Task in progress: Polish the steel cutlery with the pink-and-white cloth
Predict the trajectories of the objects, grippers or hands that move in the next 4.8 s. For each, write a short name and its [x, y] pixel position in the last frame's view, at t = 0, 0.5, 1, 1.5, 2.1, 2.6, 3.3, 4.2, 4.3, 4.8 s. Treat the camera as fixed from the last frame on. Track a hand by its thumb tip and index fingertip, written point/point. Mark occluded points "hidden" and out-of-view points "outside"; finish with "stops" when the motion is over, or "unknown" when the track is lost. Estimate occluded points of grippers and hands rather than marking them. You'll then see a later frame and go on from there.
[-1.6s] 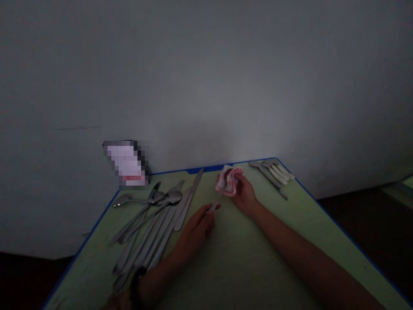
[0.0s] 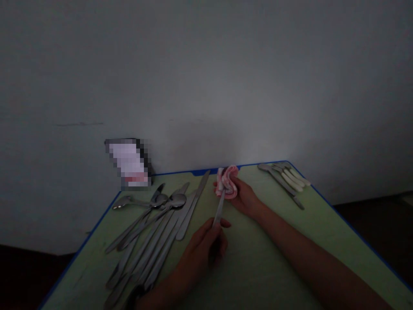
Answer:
pink-and-white cloth: [226, 183] [228, 186] [229, 183] [233, 180] [230, 187] [231, 185] [231, 186] [229, 190] [229, 190] [224, 195]
long steel spoon: [221, 203] [218, 203] [219, 203] [221, 200] [220, 205] [221, 205] [225, 207] [225, 210] [225, 211] [221, 212]
left hand: [220, 223]/[229, 227] [214, 215]/[221, 210] [215, 215]/[225, 212] [218, 220]/[217, 204] [218, 221]/[219, 204] [220, 222]/[221, 205] [222, 227]/[222, 207] stops
right hand: [230, 176]/[222, 176] [228, 185]/[225, 180] [233, 175]/[227, 175] [239, 173]/[234, 170] [228, 187]/[225, 179] [235, 175]/[226, 175] [232, 177]/[226, 178] [234, 176]/[227, 179] [232, 177]/[226, 180] [225, 181]/[220, 186]

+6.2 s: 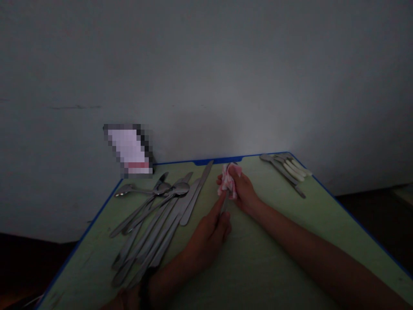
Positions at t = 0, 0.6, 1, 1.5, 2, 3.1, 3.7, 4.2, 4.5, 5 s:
pink-and-white cloth: [229, 180] [235, 175] [227, 182] [228, 181] [236, 174] [234, 178] [233, 174] [232, 179] [236, 175] [233, 178]
long steel spoon: [226, 197] [231, 195] [225, 191] [227, 194] [231, 192] [230, 195] [231, 194] [228, 192] [232, 189] [231, 188]
left hand: [230, 214]/[228, 196] [233, 219]/[238, 216] [228, 210]/[232, 208] [228, 215]/[233, 209] [231, 219]/[234, 209] [230, 218]/[233, 206] [232, 219]/[233, 206] [230, 217]/[232, 205] [231, 217]/[236, 211] [229, 217]/[232, 229]
right hand: [232, 167]/[226, 173] [239, 162]/[231, 168] [229, 168]/[220, 177] [232, 166]/[224, 173] [241, 161]/[233, 167] [233, 165]/[227, 172] [240, 161]/[231, 167] [231, 166]/[225, 176] [235, 163]/[230, 170] [233, 164]/[226, 174]

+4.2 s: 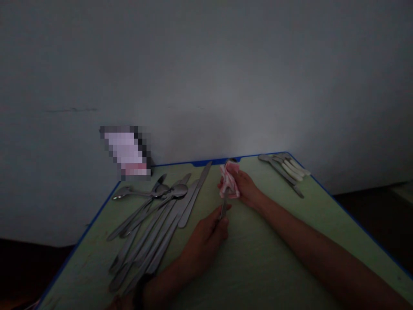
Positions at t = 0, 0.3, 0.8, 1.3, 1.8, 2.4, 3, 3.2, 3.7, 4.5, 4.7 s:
pink-and-white cloth: [230, 180] [234, 176] [231, 179] [233, 184] [230, 210] [232, 204] [235, 203] [241, 205] [245, 201] [243, 204] [243, 204]
long steel spoon: [226, 193] [231, 189] [229, 188] [232, 184] [226, 209] [214, 201] [214, 202] [209, 203] [209, 209] [227, 193] [252, 173]
left hand: [228, 218]/[231, 206] [229, 218]/[234, 212] [227, 218]/[231, 230] [221, 206]/[222, 222] [211, 199]/[211, 205] [199, 193]/[206, 193] [207, 193]/[212, 201] [198, 191]/[206, 201] [195, 193]/[202, 203] [219, 203]/[222, 204] [218, 205]/[224, 212]
right hand: [229, 167]/[223, 177] [233, 163]/[228, 171] [231, 165]/[225, 175] [228, 169]/[223, 178] [215, 207]/[220, 212] [221, 205]/[223, 210] [223, 206]/[227, 211] [232, 206]/[235, 211] [243, 191]/[240, 197] [241, 205]/[236, 202] [261, 184]/[252, 177]

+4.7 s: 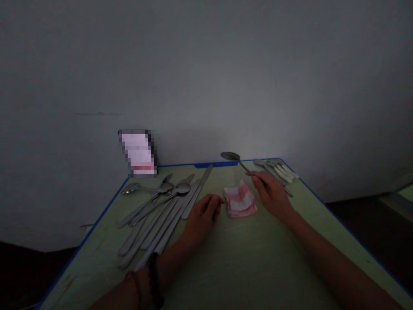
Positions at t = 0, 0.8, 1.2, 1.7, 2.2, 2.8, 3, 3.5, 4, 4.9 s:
long steel spoon: [247, 171] [271, 170] [271, 170] [270, 170] [270, 170] [271, 174] stops
oval-bowled steel spoon: [153, 199] [153, 199] [153, 199] [153, 199] [153, 199] [153, 199] [153, 199] [156, 198] [159, 197] [172, 191]
left hand: [219, 198]/[223, 205] [233, 219]/[238, 203] [232, 221]/[239, 205] [233, 221]/[239, 206] [232, 221]/[239, 205] [167, 193]/[171, 187] unknown
right hand: [255, 180]/[247, 175] [276, 173]/[273, 168] [274, 174]/[272, 172] [273, 175]/[271, 172] [270, 175]/[270, 166] [228, 194]/[224, 184] stops

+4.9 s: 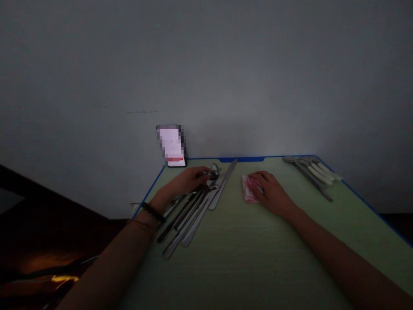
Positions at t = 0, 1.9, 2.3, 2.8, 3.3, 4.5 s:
round-bowled steel spoon: [198, 192] [198, 192] [192, 192] [196, 191] [200, 190] [220, 191]
square-bowled steel spoon: hidden hidden [183, 196] [204, 197] [216, 197] [216, 197]

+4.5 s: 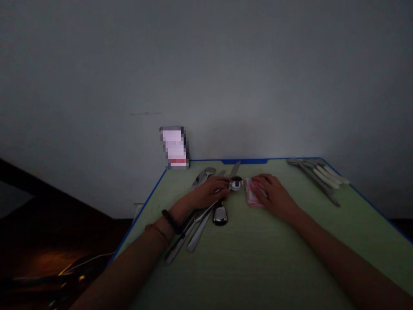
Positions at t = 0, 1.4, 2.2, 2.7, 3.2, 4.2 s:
pink-and-white cloth: [254, 191] [264, 185] [266, 179] [264, 188] [265, 181] [266, 180]
round-bowled steel spoon: [223, 195] [242, 185] [245, 190] [249, 192] [249, 193] [255, 196]
left hand: [230, 191]/[228, 200] [246, 187]/[248, 195] [245, 195]/[249, 201] [249, 197]/[250, 205] [248, 198]/[252, 204] [252, 205]/[252, 211]
right hand: [256, 191]/[251, 180] [260, 179]/[265, 177] [272, 181]/[273, 173] [269, 184]/[268, 172] [280, 173]/[270, 170] [270, 171]/[263, 174]

